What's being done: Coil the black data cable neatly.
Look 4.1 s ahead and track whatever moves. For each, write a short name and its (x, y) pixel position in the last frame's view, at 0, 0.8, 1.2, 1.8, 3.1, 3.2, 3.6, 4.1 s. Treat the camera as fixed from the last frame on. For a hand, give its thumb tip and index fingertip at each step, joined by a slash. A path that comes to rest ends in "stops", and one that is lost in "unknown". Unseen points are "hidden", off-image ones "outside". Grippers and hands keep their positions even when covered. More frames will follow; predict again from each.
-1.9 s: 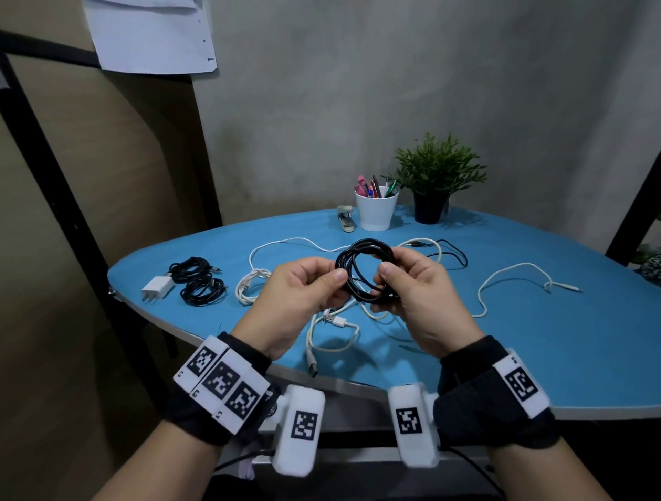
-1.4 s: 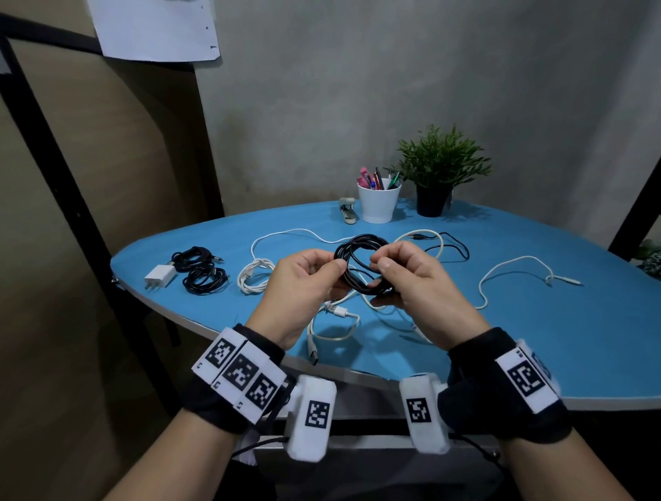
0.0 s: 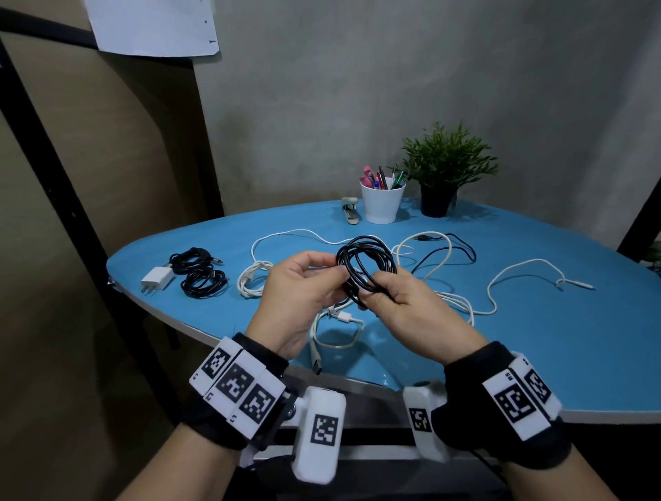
thick black data cable: (366, 265) (359, 273) (351, 277) (357, 279) (363, 278) (363, 278) (370, 262) (369, 259)
left hand: (347, 270)/(343, 262) (344, 283)/(324, 259) (333, 276)/(311, 264) (350, 287)/(341, 269) (343, 265)/(350, 284) (345, 265)/(351, 284) (351, 272)/(354, 274) (354, 258)/(340, 265)
right hand: (360, 288)/(361, 306) (357, 287)/(367, 304) (348, 300)/(357, 311) (361, 298)/(358, 306) (355, 286)/(368, 310) (354, 285)/(371, 307) (358, 281)/(382, 305) (350, 294)/(357, 311)

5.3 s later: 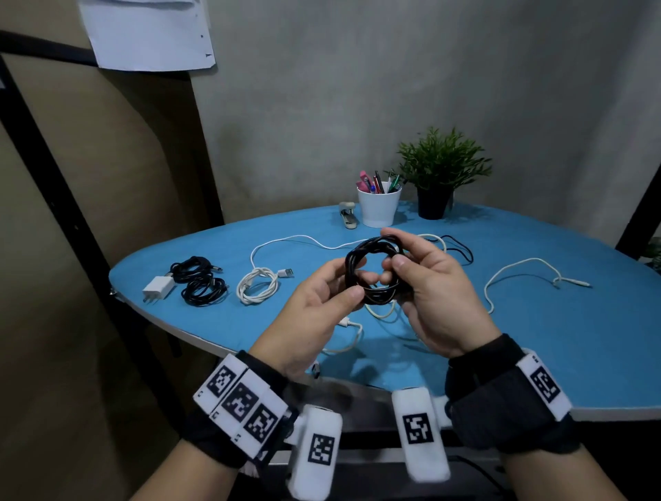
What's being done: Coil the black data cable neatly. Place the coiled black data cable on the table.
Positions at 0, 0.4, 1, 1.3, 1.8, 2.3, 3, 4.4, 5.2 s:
thick black data cable: (375, 270) (377, 268) (375, 260) (375, 261) (369, 270) (369, 286) (363, 290) (359, 289) (267, 300)
left hand: (362, 289)/(367, 265) (364, 283)/(372, 255) (357, 275)/(372, 283) (362, 280)/(376, 296) (339, 249)/(356, 284) (348, 246)/(350, 295) (348, 265)/(349, 297) (348, 253)/(339, 291) (260, 299)/(257, 303)
right hand: (390, 258)/(379, 230) (392, 257)/(378, 236) (391, 253)/(378, 222) (391, 251)/(379, 226) (377, 259)/(366, 222) (378, 267)/(359, 249) (371, 269)/(352, 254) (368, 280)/(376, 279) (305, 289)/(300, 286)

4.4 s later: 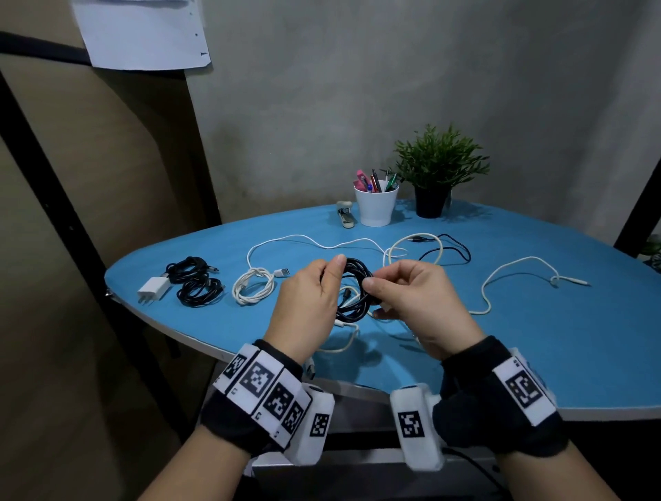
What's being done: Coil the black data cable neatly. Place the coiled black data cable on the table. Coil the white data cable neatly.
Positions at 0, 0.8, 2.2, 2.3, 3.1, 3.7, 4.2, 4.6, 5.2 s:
thick black data cable: (351, 289) (258, 302) (264, 298) stops
white USB data cable: (346, 333) (346, 333) (323, 243) (326, 227) (363, 232) (352, 237) (382, 251) (376, 254) (390, 281)
left hand: (342, 253)/(332, 291) (254, 300)/(250, 304) (293, 260)/(294, 271) (284, 240)/(285, 248) (358, 230)/(374, 219) (296, 208)/(298, 216) (363, 257)/(362, 270) (353, 286)/(361, 284) (360, 288)/(360, 292)
right hand: (362, 280)/(369, 279) (299, 290)/(294, 286) (346, 246)/(351, 246) (366, 242)/(369, 242) (372, 236)/(368, 235) (417, 268)/(416, 288) (404, 248)/(407, 269) (402, 258)/(389, 250) (408, 248)/(397, 241)

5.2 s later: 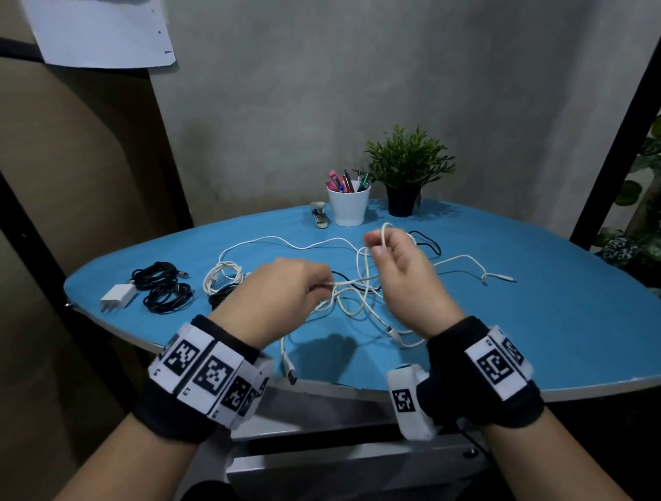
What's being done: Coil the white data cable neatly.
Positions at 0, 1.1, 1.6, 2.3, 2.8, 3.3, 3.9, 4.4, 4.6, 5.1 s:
white USB data cable: (359, 279) (401, 264) (377, 244) (364, 260) (376, 175) (369, 189) (397, 236) (427, 227) (436, 193) (393, 189)
long white cable: (274, 238) (274, 238) (274, 238) (274, 238) (274, 238) (274, 238) (274, 238) (372, 296) (373, 287) (342, 277)
left hand: (329, 286)/(330, 290) (367, 317)/(366, 321) (363, 249)/(369, 219) (376, 371)/(363, 367) (323, 165)/(312, 171) (310, 195)/(308, 205) (385, 252)/(384, 248) (379, 283)/(378, 286) (365, 267)/(366, 273) (360, 203)/(359, 200)
right hand: (374, 246)/(364, 239) (435, 193)/(420, 201) (362, 246)/(377, 259) (384, 251)/(386, 269) (425, 222)/(422, 244) (443, 206)/(432, 235) (414, 205)/(406, 230) (447, 181)/(436, 182) (426, 199)/(418, 201) (427, 193)/(428, 219)

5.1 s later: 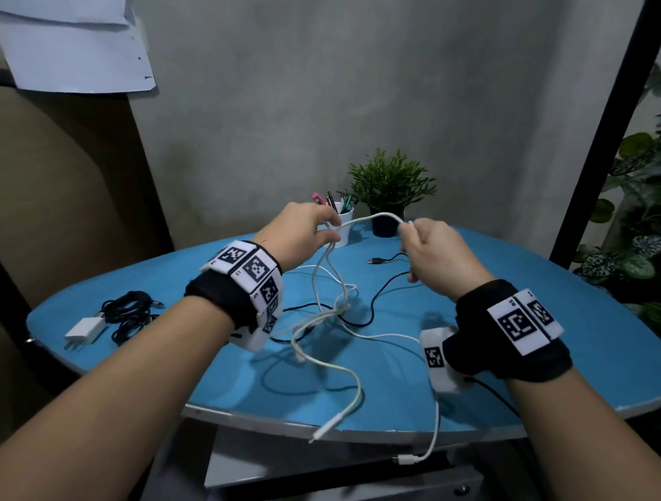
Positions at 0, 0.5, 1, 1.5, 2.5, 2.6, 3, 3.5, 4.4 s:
white USB data cable: (372, 217) (394, 194) (429, 207) (439, 202) (429, 220) (425, 225) (452, 237) (425, 233) (375, 292)
long white cable: (320, 310) (322, 281) (294, 298) (256, 267) stops
left hand: (338, 230)/(338, 227) (299, 231)/(296, 235) (302, 259)/(300, 247) (396, 370)/(408, 373) (390, 283)/(390, 253) (404, 298)/(405, 269) (400, 327)/(401, 335) (383, 253)/(384, 262) (341, 282)/(345, 283)
right hand: (405, 221)/(408, 246) (457, 195)/(441, 222) (463, 204)/(447, 225) (473, 197)/(458, 217) (445, 210)/(440, 231) (445, 205)/(439, 227) (462, 199)/(457, 206) (413, 230)/(412, 244) (396, 254)/(377, 271)

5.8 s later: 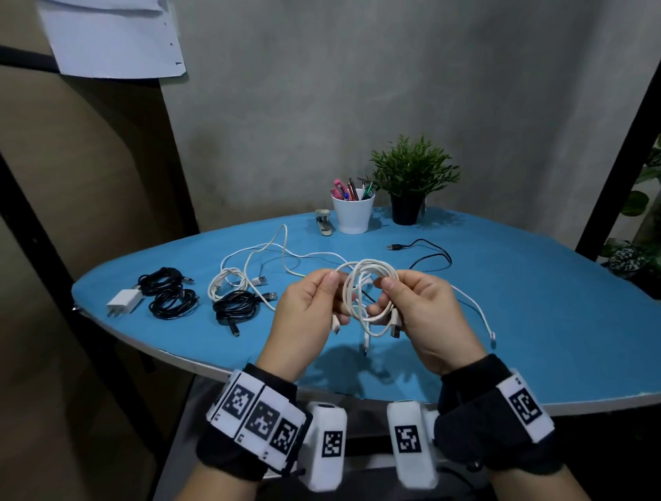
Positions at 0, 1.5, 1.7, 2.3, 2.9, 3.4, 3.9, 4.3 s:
white USB data cable: (370, 294) (359, 310) (356, 312) (374, 298) (374, 301) (363, 309) (387, 287) (383, 304)
left hand: (334, 272)/(354, 288) (334, 264)/(346, 290) (310, 239)/(323, 265) (346, 290)/(351, 288) (367, 270)/(361, 303) (356, 263)/(348, 302) (357, 329)/(361, 327) (331, 277)/(332, 277)
right hand: (383, 280)/(377, 290) (377, 269)/(372, 294) (372, 289)/(375, 309) (390, 273)/(396, 285) (391, 269)/(375, 280) (377, 293)/(365, 298) (406, 269)/(396, 277) (398, 288)/(388, 296)

